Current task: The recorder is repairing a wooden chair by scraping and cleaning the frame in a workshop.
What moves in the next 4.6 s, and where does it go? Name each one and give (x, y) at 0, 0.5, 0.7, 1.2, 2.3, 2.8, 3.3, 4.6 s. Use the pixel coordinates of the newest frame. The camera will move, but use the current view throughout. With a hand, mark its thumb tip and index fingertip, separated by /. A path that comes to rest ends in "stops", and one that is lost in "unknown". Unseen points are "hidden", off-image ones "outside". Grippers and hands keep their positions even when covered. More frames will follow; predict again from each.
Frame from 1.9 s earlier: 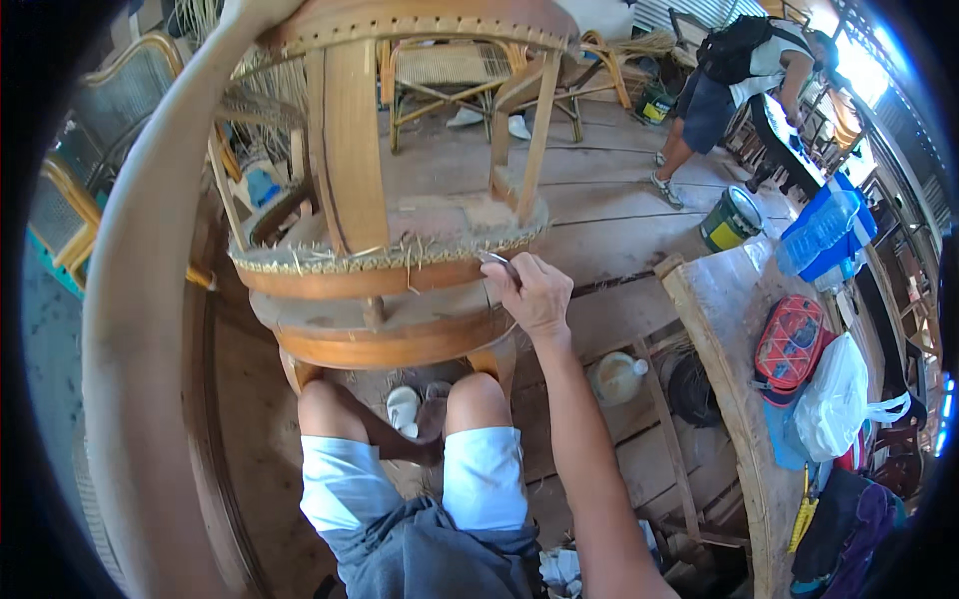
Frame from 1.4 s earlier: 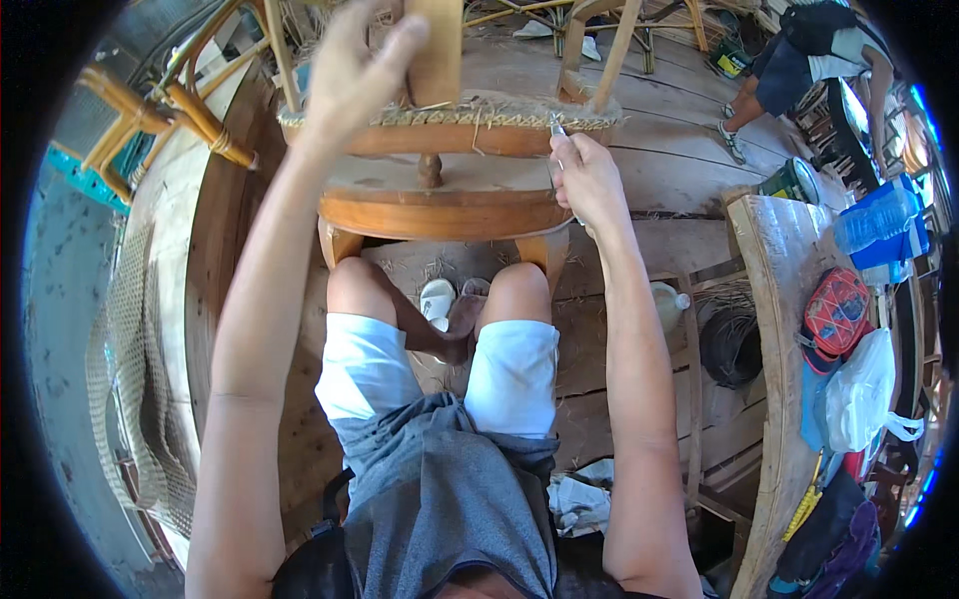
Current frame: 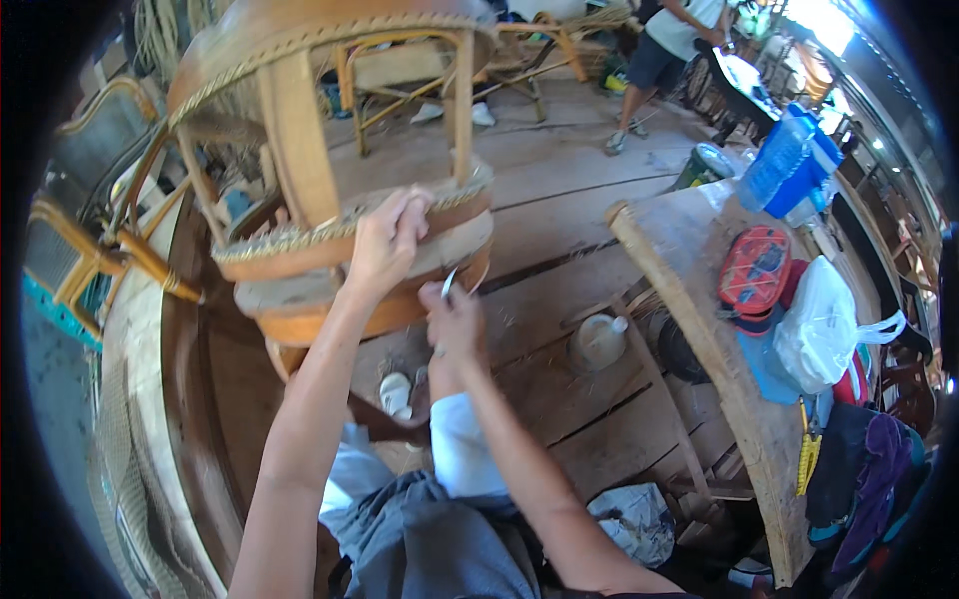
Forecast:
small metal knife: (448, 286) (429, 294) (424, 290) hidden hidden (427, 260) (404, 113) (485, 198)
left hand: (421, 205)/(429, 201) (351, 338)/(360, 323) (338, 326)/(330, 299) (381, 230)/(380, 190) (296, 82)/(311, 99) (286, 91)/(305, 103) (287, 87)/(309, 103) (286, 91)/(295, 106)
right hand: (428, 287)/(429, 294) (410, 289)/(419, 303) (422, 290)/(414, 301) (406, 216)/(413, 234) (415, 200)/(418, 244) (416, 247)/(413, 263) (397, 146)/(414, 164) (444, 128)/(449, 134)

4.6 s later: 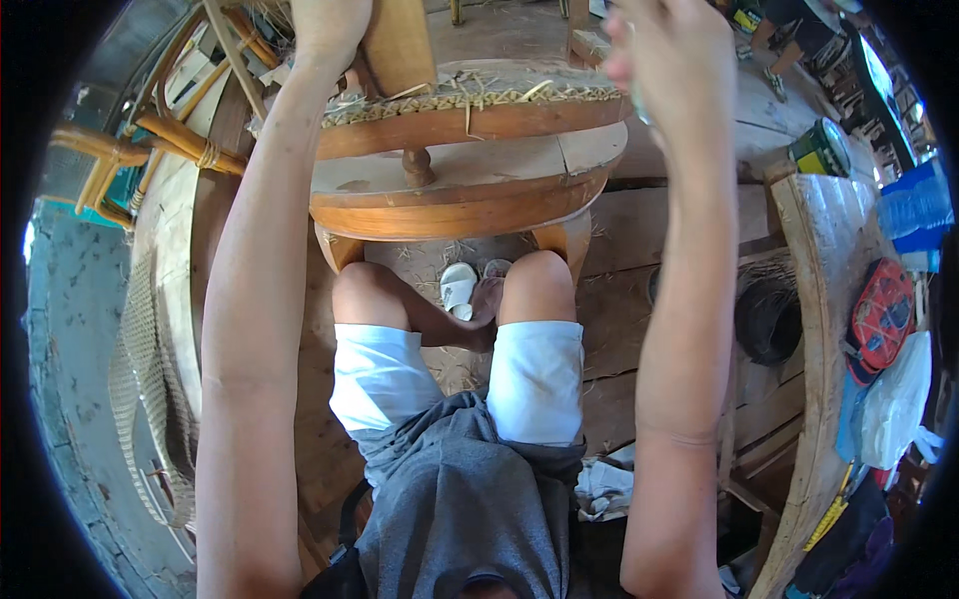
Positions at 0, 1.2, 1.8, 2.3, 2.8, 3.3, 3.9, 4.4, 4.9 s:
small metal knife: (640, 102) (604, 113) (597, 124) (590, 133) (491, 155) (496, 118) (497, 122) hidden hidden
left hand: outside outside outside outside (411, 42)/(385, 84) (419, 42)/(392, 95) (413, 43)/(379, 101) (417, 41)/(388, 97) (406, 40)/(386, 92)
right hand: outside/(600, 5) (610, 118)/(609, 134) (592, 88)/(602, 112) (574, 152)/(587, 156) (474, 133)/(468, 162) (486, 125)/(506, 154) (485, 136)/(521, 148) (447, 158)/(477, 178) (600, 129)/(587, 176)

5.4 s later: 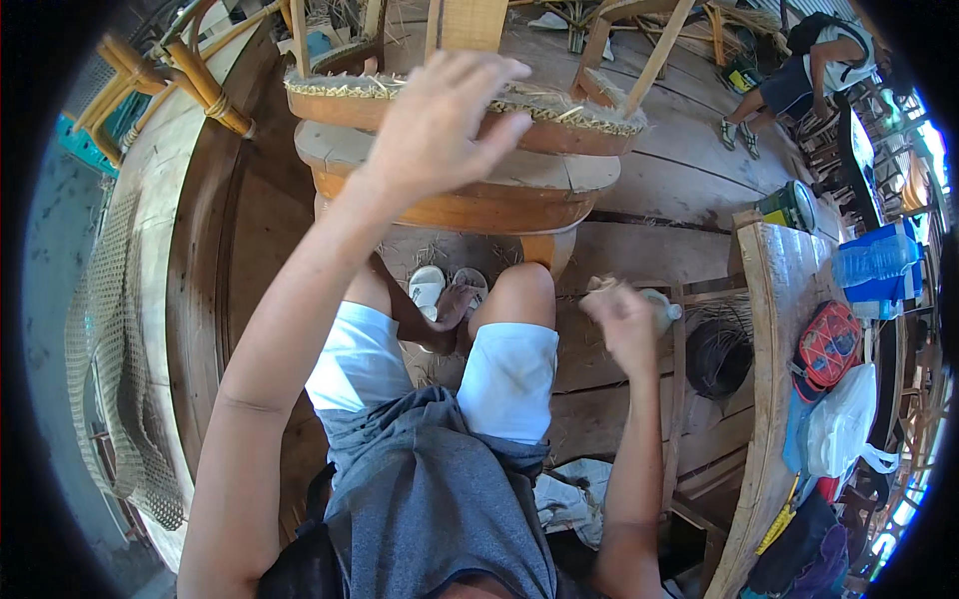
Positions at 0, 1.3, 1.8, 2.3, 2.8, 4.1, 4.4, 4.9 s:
left hand: (510, 107)/(508, 60) (471, 5)/(460, 31) (471, 4)/(455, 31) (471, 7)/(447, 46) (467, 1)/(442, 36) (553, 146)/(578, 96) (534, 131)/(536, 121) (531, 130)/(521, 124)
right hand: (608, 289)/(606, 307) (527, 146)/(572, 127) (570, 148)/(614, 124) (557, 129)/(600, 105) (515, 325)/(545, 305) (546, 382)/(543, 395) (542, 357)/(546, 358) (561, 369)/(555, 373)

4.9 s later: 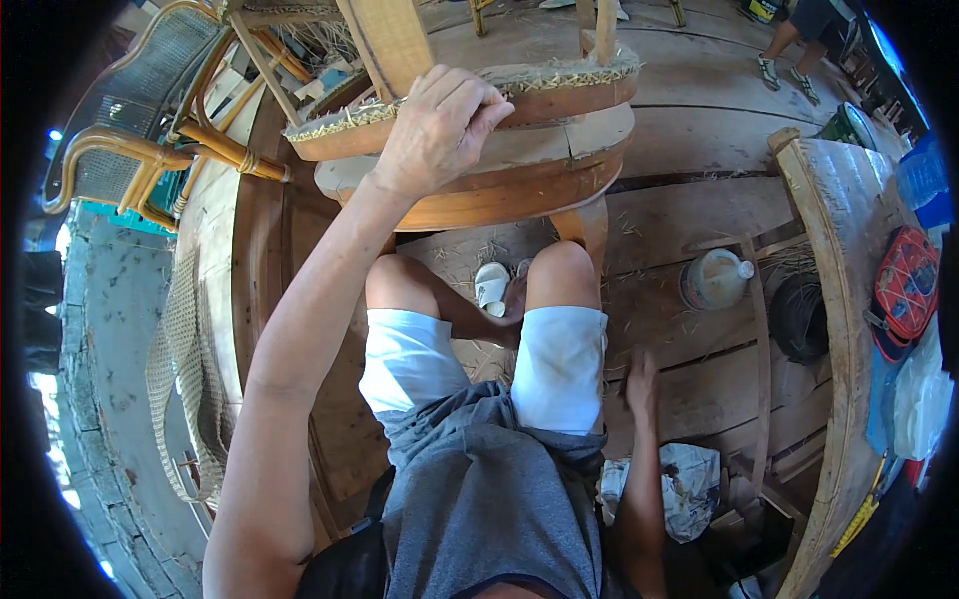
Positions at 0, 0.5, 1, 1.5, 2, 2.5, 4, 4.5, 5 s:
small metal knife: hidden hidden (647, 241) (465, 84) (477, 78) hidden hidden hidden (465, 176)
left hand: (497, 106)/(483, 103) (511, 74)/(497, 73) (499, 226)/(497, 172) (429, 118)/(427, 96) (347, 71)/(360, 90) (345, 70)/(360, 89) (371, 69)/(380, 90) (366, 72)/(372, 91) (362, 74)/(373, 88)
right hand: (627, 348)/(624, 352) (515, 97)/(547, 106) (620, 244)/(652, 245) (490, 84)/(506, 74) (490, 72)/(501, 61) (460, 119)/(499, 98) (451, 122)/(505, 91) (395, 241)/(439, 208) (471, 204)/(493, 186)

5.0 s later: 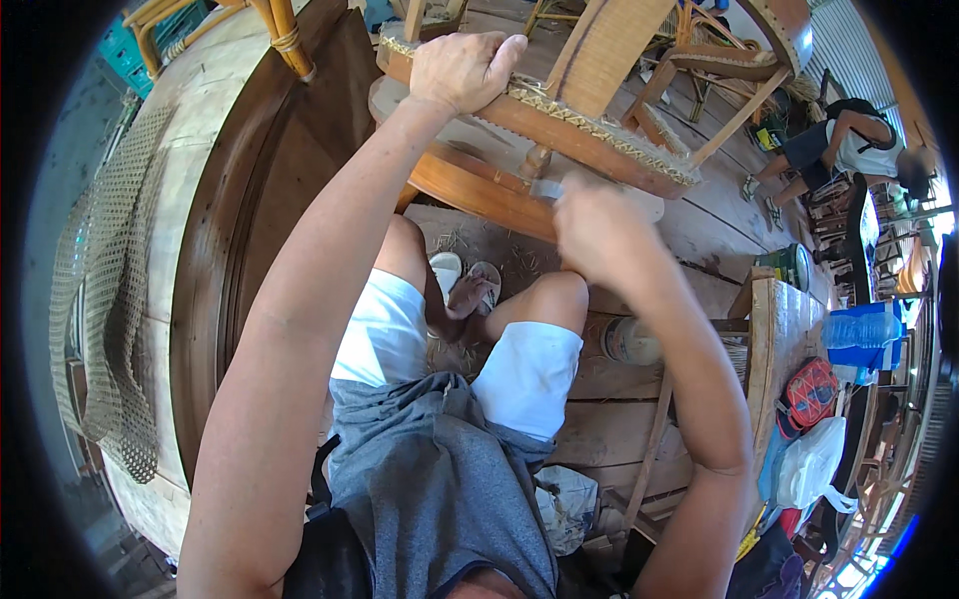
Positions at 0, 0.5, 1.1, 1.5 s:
small metal knife: (548, 189) (545, 186) (446, 147) (538, 145)
right hand: (546, 216)/(564, 209) (546, 186)/(527, 186) (466, 170)/(473, 177) (534, 151)/(513, 162)

